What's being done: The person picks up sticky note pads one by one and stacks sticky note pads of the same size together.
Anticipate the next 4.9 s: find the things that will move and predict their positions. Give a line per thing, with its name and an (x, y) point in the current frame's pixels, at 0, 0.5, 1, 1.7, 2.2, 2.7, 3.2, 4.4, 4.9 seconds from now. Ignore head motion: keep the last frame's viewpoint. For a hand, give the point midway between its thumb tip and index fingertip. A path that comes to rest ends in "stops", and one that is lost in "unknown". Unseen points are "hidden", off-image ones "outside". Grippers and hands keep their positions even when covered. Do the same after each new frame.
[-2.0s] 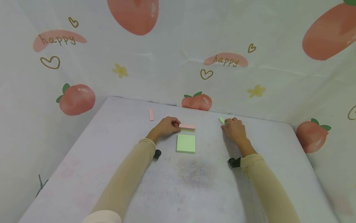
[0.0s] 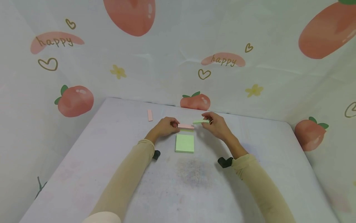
narrow green sticky note pad: (201, 122) (197, 122) (197, 122) (195, 121) (190, 122) (187, 124) stops
right hand: (201, 120) (199, 118) (201, 120) (198, 119) (192, 122) (189, 125) (187, 126) (190, 130) (189, 129)

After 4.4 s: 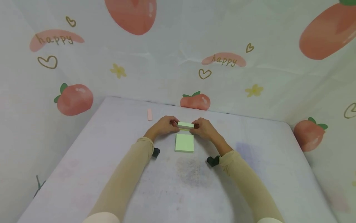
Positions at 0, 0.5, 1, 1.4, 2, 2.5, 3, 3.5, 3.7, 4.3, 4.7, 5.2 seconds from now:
narrow pink sticky note pad: (150, 115) (150, 115) (150, 115) (150, 115) (150, 115) (154, 114) (157, 113) (167, 112) (172, 113) (180, 115) (185, 116) (188, 114)
left hand: (178, 127) (175, 121) (169, 110) (153, 110) (146, 114) (148, 115) (151, 115) (161, 112) (166, 113) (174, 114) (179, 116) (179, 115)
right hand: (189, 129) (189, 129) (190, 129) (190, 129) (189, 129) (189, 129) (190, 129) (190, 129) (190, 129) (193, 124) (189, 118) (192, 117)

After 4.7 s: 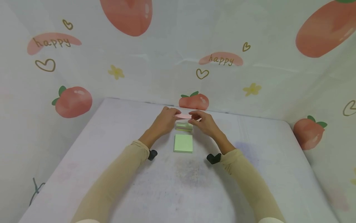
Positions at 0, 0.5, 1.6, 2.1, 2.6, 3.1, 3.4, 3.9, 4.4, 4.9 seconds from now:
narrow pink sticky note pad: (183, 116) (186, 114) (186, 116) (186, 116) (186, 118) (186, 117) (186, 119) (186, 122) stops
left hand: (177, 116) (177, 115) (186, 116) (180, 118) (181, 120) (180, 119) (181, 121) (178, 121) stops
right hand: (188, 118) (190, 117) (186, 121) (189, 116) (189, 118) (189, 120) (189, 121) (190, 124) (190, 126) (190, 127)

